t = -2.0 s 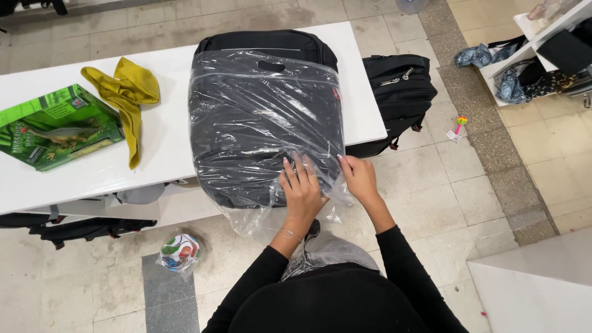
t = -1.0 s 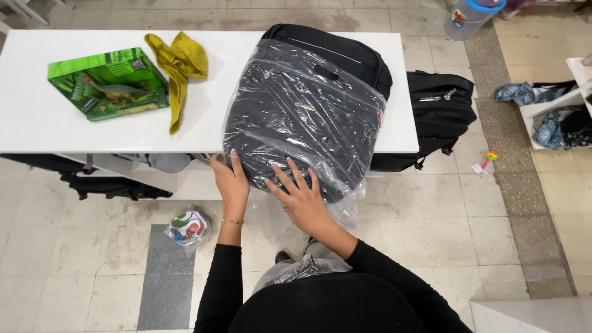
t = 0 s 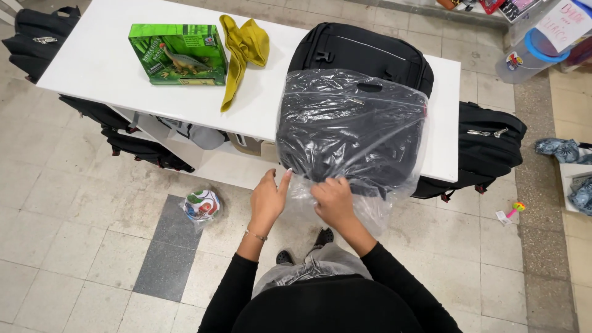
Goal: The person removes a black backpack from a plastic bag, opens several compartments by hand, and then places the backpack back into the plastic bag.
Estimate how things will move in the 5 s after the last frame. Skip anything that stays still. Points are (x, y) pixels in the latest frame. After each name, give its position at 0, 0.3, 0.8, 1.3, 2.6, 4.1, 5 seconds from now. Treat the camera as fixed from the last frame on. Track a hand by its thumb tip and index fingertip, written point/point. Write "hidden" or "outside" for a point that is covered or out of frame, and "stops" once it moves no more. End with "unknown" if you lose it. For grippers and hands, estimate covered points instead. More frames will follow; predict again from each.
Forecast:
left hand: (293, 172)/(278, 173) (293, 168)/(292, 180) (309, 195)/(304, 196) (294, 175)/(285, 183) (300, 195)/(296, 205) (289, 165)/(285, 184) (314, 200)/(308, 214)
right hand: (319, 195)/(316, 194) (322, 208)/(313, 198) (318, 174)/(304, 161) (317, 184)/(318, 187) (323, 174)/(315, 166) (328, 171)/(314, 160) (323, 163)/(316, 153)

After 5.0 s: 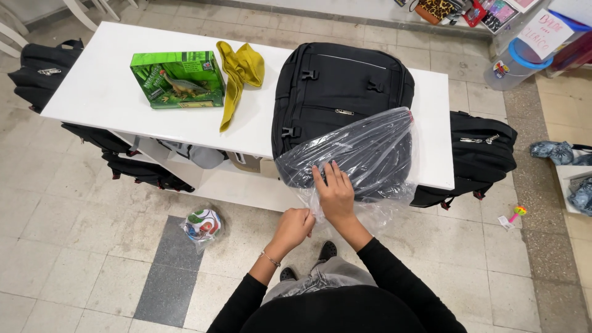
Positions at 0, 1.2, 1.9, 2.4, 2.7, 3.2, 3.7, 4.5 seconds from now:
clear plastic bag: (353, 170) (356, 174) (357, 176) (361, 180) (367, 178) (364, 171) (360, 175) (348, 172)
left hand: (314, 215)/(309, 230) (295, 197)/(297, 185) (305, 218)/(311, 199) (298, 185)/(313, 167) (312, 183)/(319, 158) (317, 183)/(319, 168) (299, 193)/(293, 203) (277, 167)/(278, 170)
right hand: (321, 178)/(313, 168) (326, 185)/(323, 186) (317, 202)/(318, 190) (320, 211)/(322, 205) (325, 216)/(320, 209) (312, 197)/(310, 198) (308, 194)/(303, 191) (321, 208)/(305, 186)

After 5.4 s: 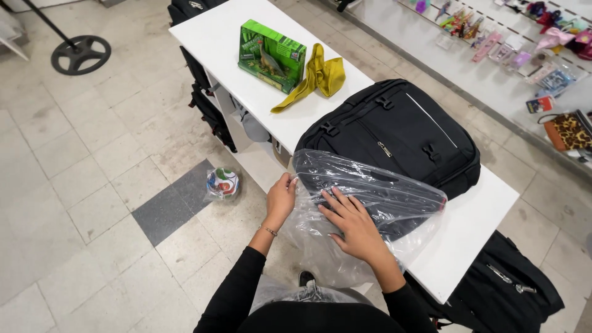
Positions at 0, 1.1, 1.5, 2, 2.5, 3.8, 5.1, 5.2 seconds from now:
clear plastic bag: (359, 213) (376, 234) (358, 235) (334, 233) (313, 250) (189, 271) outside outside
left hand: (297, 180)/(295, 183) (339, 248)/(333, 225) (316, 234)/(317, 229) (289, 226)/(295, 220) (299, 220)/(297, 224) (115, 307)/(109, 306) outside outside
right hand: (332, 236)/(318, 209) (339, 241)/(345, 218) (368, 232)/(384, 191) (360, 227)/(364, 231) (325, 223)/(328, 204) (284, 239)/(282, 236) outside outside

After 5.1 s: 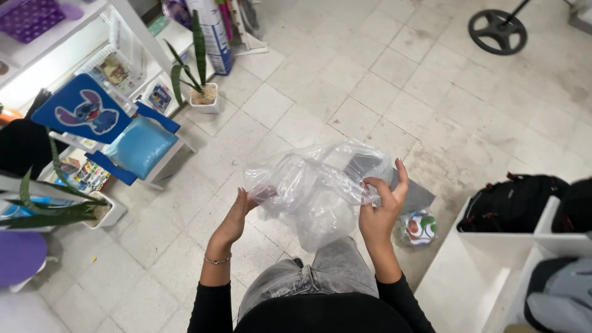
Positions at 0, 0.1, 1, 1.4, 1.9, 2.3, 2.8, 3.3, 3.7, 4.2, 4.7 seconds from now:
clear plastic bag: (316, 190) (301, 190) (228, 97) (239, 167) (342, 148) (385, 124) (354, 163) (364, 234) (382, 160) (341, 173) (365, 164)
left hand: (246, 190)/(272, 187) (225, 176)/(262, 187) (231, 145)/(225, 143) (259, 223)/(236, 233) (347, 150)/(324, 163) (364, 191)/(354, 184) (388, 168)/(363, 215) (400, 265)/(381, 270) (378, 165)/(356, 165) (378, 150)/(361, 165) (411, 168)/(378, 244)
right hand: (364, 185)/(364, 183) (348, 167)/(347, 164) (255, 62)/(251, 61) (249, 106)/(239, 106) (345, 133)/(334, 141) (419, 114)/(368, 154) (369, 166)/(364, 171) (388, 169)/(365, 153) (411, 141)/(330, 128) (361, 158)/(336, 137) (370, 147)/(349, 149)

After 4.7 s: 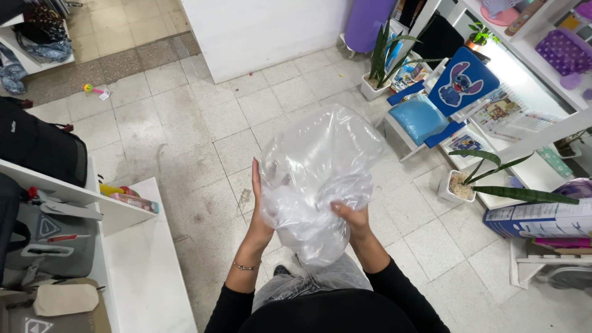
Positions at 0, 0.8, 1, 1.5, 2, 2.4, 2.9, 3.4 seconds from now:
clear plastic bag: (317, 185) (232, 206) (216, 205) (190, 165) (160, 241) outside (253, 320) (160, 310)
left hand: (295, 217)/(252, 161) (225, 221)/(212, 204) (213, 201)/(197, 189) (204, 186)/(177, 190) (165, 258)/(136, 285) outside (269, 321)/outside outside
right hand: (332, 202)/(338, 185) (263, 205)/(258, 193) (247, 200)/(241, 188) (215, 174)/(208, 158) (219, 245)/(212, 240) (248, 316)/(200, 319) (266, 308)/(251, 320) (203, 300)/(174, 314)

